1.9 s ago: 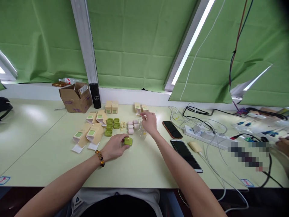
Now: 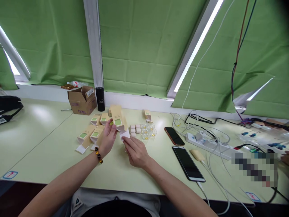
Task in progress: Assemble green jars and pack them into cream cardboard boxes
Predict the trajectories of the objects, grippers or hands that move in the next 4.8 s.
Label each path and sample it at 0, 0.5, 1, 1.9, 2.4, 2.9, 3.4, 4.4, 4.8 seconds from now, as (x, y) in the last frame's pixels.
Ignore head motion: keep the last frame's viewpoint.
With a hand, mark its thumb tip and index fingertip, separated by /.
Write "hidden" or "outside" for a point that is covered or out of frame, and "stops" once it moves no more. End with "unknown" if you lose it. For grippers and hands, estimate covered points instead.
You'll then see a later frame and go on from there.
cream cardboard box: (118, 119) (126, 124) (130, 140) (127, 127) (129, 129) (129, 129) (129, 130) (128, 128) (128, 129)
left hand: (114, 124)/(114, 118) (123, 132)/(120, 122) (124, 142)/(126, 139) (126, 135)/(121, 124) (124, 135)/(126, 128) (126, 137)/(126, 128) (127, 137)/(127, 129) (126, 137)/(124, 127) (125, 136)/(124, 128)
right hand: (127, 149)/(120, 143) (135, 137)/(137, 129) (134, 143)/(135, 134) (133, 138)/(137, 127) (135, 138)/(132, 129) (134, 138)/(133, 128) (132, 136)/(132, 129) (132, 139)/(131, 129) (131, 140)/(131, 130)

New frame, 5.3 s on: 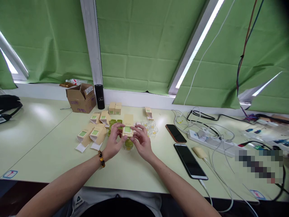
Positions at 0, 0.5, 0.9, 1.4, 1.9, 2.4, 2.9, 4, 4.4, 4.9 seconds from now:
clear jar with green lid: (129, 144) (129, 144) (129, 144) (129, 144) (129, 144) (129, 144) (136, 134) (139, 130) (136, 130) (133, 131)
cream cardboard box: (128, 126) (128, 126) (129, 123) (126, 123) (118, 123) (116, 122) (123, 126) (128, 137) (128, 139) (128, 142)
left hand: (127, 136)/(125, 127) (126, 134)/(125, 128) (126, 136)/(122, 124) (124, 135)/(119, 121) (119, 126)/(116, 121) (116, 125)/(112, 119) (123, 130)/(119, 122) (125, 136)/(125, 136) (126, 136)/(127, 132) (123, 136)/(127, 128)
right hand: (132, 137)/(131, 128) (132, 136)/(131, 129) (133, 136)/(131, 128) (128, 144)/(123, 134) (128, 147)/(122, 143) (131, 148)/(127, 138) (137, 134)/(138, 129) (143, 130)/(144, 126) (139, 131)/(143, 125) (135, 134)/(139, 127)

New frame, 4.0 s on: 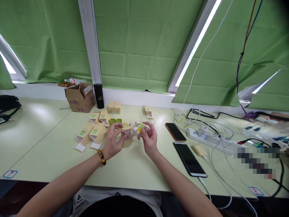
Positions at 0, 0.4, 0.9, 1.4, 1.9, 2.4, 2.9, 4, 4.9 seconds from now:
clear jar with green lid: (138, 129) (135, 129) (132, 130) (129, 136) (127, 138) (126, 140) (127, 140) hidden hidden
cream cardboard box: (127, 136) (127, 138) (127, 141) stops
left hand: (124, 135)/(125, 135) (125, 135)/(127, 131) (123, 135)/(126, 127) (121, 137)/(126, 126) (120, 137)/(126, 126) (121, 137)/(126, 126) (123, 134)/(126, 126) (125, 137)/(125, 135) (125, 141)/(127, 139)
right hand: (142, 129)/(144, 124) (138, 130)/(142, 124) (134, 133)/(139, 126) (130, 140)/(130, 135) (130, 136)/(128, 138) (128, 137)/(126, 138) (135, 131)/(135, 129) (130, 138)/(131, 130) (132, 140)/(131, 140)

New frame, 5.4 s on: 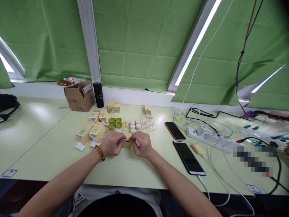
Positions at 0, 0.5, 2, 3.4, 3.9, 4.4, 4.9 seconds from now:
cream cardboard box: (127, 141) (128, 141) (127, 138) (128, 138) (128, 112) (125, 111) (125, 110)
left hand: (124, 141)/(125, 142) (124, 142)/(123, 144) (118, 133)/(121, 136) (118, 131)/(121, 131) stops
right hand: (132, 140)/(131, 141) (132, 141)/(131, 145) (136, 137)/(138, 140) (131, 140)/(130, 134) (130, 112)/(130, 109) (128, 114)/(126, 111) (126, 116)/(124, 111)

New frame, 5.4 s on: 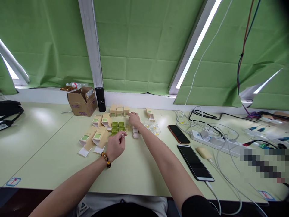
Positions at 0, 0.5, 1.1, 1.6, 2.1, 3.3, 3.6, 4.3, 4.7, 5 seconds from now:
green square jar lid: (114, 133) (114, 133) (114, 133) (114, 133) (114, 133) (127, 138) (129, 138) (127, 141) (119, 131) (120, 128)
left hand: (123, 136)/(126, 137) (124, 137)/(127, 137) (126, 141)/(129, 142) (123, 133)/(124, 136) (114, 127)/(116, 127) (119, 140)/(122, 142) (121, 141)/(125, 135) (122, 141)/(132, 134) (120, 134)/(119, 125) (118, 130)/(120, 123)
right hand: (130, 120)/(127, 115) (128, 118)/(125, 114) (136, 119)/(133, 119) (128, 146)/(129, 146) (128, 145)/(129, 145) (131, 141)/(128, 135) (131, 140)/(129, 137) (128, 138)/(128, 142) (131, 140)/(128, 138) (127, 143)/(125, 137)

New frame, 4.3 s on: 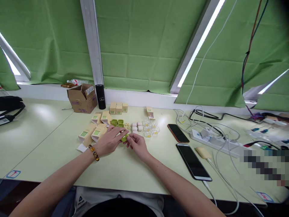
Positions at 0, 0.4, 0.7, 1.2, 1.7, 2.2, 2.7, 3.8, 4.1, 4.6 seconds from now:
green square jar lid: (125, 138) (117, 128) (118, 125) (116, 126) (116, 126) (118, 128) (124, 137) (125, 141) (125, 140) (124, 135)
left hand: (121, 138)/(130, 132) (119, 132)/(118, 122) (117, 127)/(119, 121) (113, 125)/(120, 123) (112, 125)/(119, 124) (115, 130)/(120, 124) (123, 144)/(123, 132) (125, 149)/(124, 137) (125, 149)/(124, 137) (124, 142)/(122, 130)
right hand: (126, 136)/(126, 139) (130, 138)/(126, 136) (126, 141)/(124, 134) (124, 141)/(124, 135) (130, 139)/(125, 139) (132, 140)/(127, 136) (132, 140)/(128, 137) (129, 140)/(126, 142) (128, 141)/(126, 142) (128, 142)/(128, 133)

